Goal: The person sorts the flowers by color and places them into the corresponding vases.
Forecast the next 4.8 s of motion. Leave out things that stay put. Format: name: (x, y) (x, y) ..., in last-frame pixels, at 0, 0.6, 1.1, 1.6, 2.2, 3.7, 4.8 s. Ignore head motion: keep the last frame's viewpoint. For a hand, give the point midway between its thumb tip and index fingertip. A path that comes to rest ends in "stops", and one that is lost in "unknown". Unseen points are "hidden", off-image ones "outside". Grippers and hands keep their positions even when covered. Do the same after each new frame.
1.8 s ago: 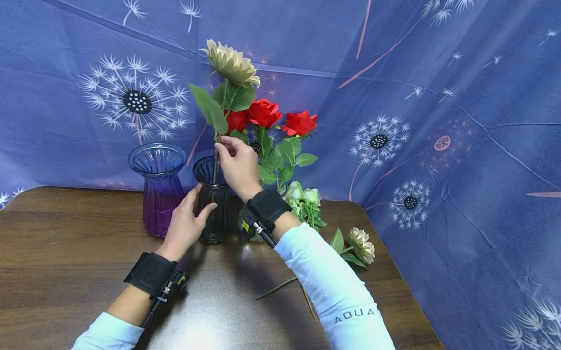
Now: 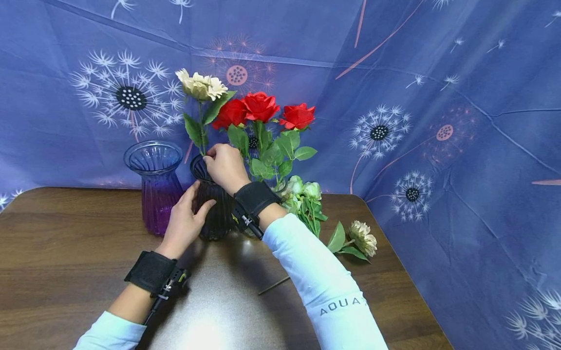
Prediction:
cream sunflower: (344, 245) (344, 245) (344, 245) (344, 245) (344, 245) (337, 245) (344, 225)
right hand: (208, 155) (220, 144) (261, 144) (309, 189) (331, 242) (339, 257) (347, 233)

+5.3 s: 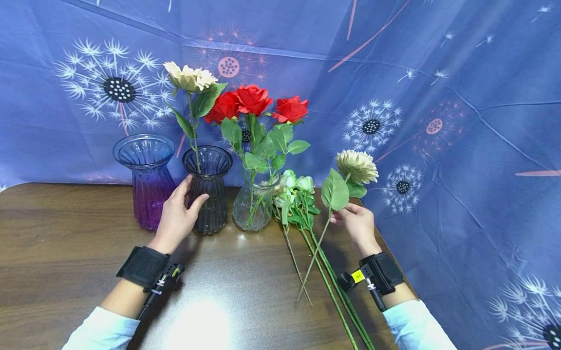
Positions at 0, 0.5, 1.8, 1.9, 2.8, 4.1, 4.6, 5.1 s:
cream sunflower: (338, 194) (339, 169) (269, 48) (262, 42) (226, 46) (215, 105) (208, 120) (206, 125)
right hand: (342, 206) (340, 181) (276, 54) (269, 46) (232, 54) (211, 122) (208, 138) (207, 147)

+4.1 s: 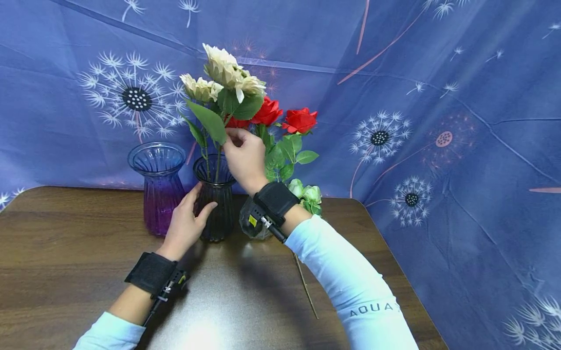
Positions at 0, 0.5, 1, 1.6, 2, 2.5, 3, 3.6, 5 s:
cream sunflower: (228, 115) (220, 129) (218, 133) stops
cream sunflower: (300, 267) (300, 267) (300, 267) (300, 267) (300, 267) (300, 267) (300, 267) (300, 267) (293, 227)
right hand: (223, 131) (219, 146) (218, 154) (214, 162) (216, 162) (235, 162) (278, 175) (306, 225) (297, 248)

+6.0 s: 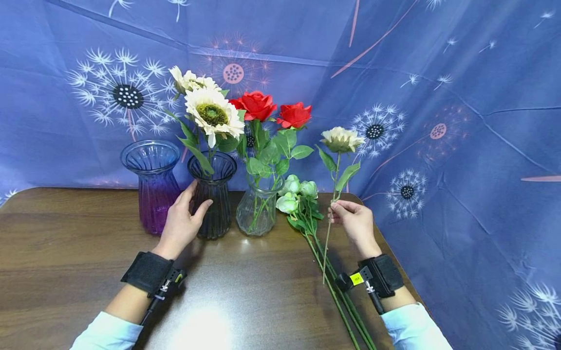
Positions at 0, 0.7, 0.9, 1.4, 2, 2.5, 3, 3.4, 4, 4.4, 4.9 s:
cream sunflower: (337, 180) (328, 86) (312, 65) (284, 53) (269, 64) (263, 81) (255, 98) (241, 105) (243, 117) (240, 122) (239, 126)
right hand: (338, 205) (318, 131) (300, 110) (271, 95) (254, 107) (249, 123) (244, 136) (234, 147) (234, 154) (233, 159) (232, 165)

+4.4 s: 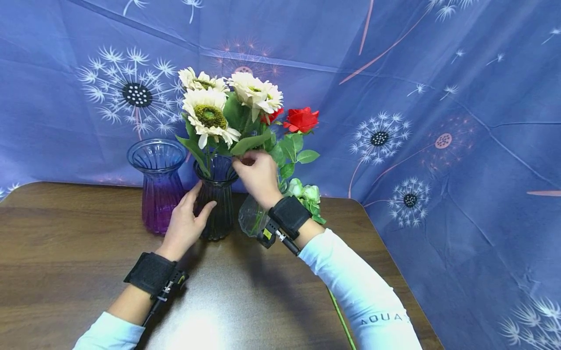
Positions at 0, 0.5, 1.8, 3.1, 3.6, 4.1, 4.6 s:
left hand: (209, 192) (210, 192) (207, 192) (151, 190) (156, 189) stops
right hand: (240, 161) (239, 167) (312, 191) (323, 239) stops

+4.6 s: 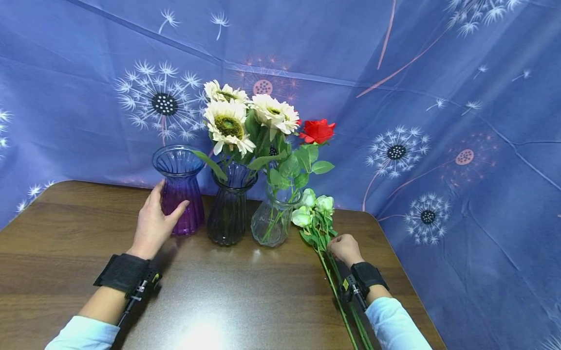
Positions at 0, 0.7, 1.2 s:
pale green rose: (328, 243) (365, 215) (395, 164)
right hand: (336, 250) (368, 215) (390, 163)

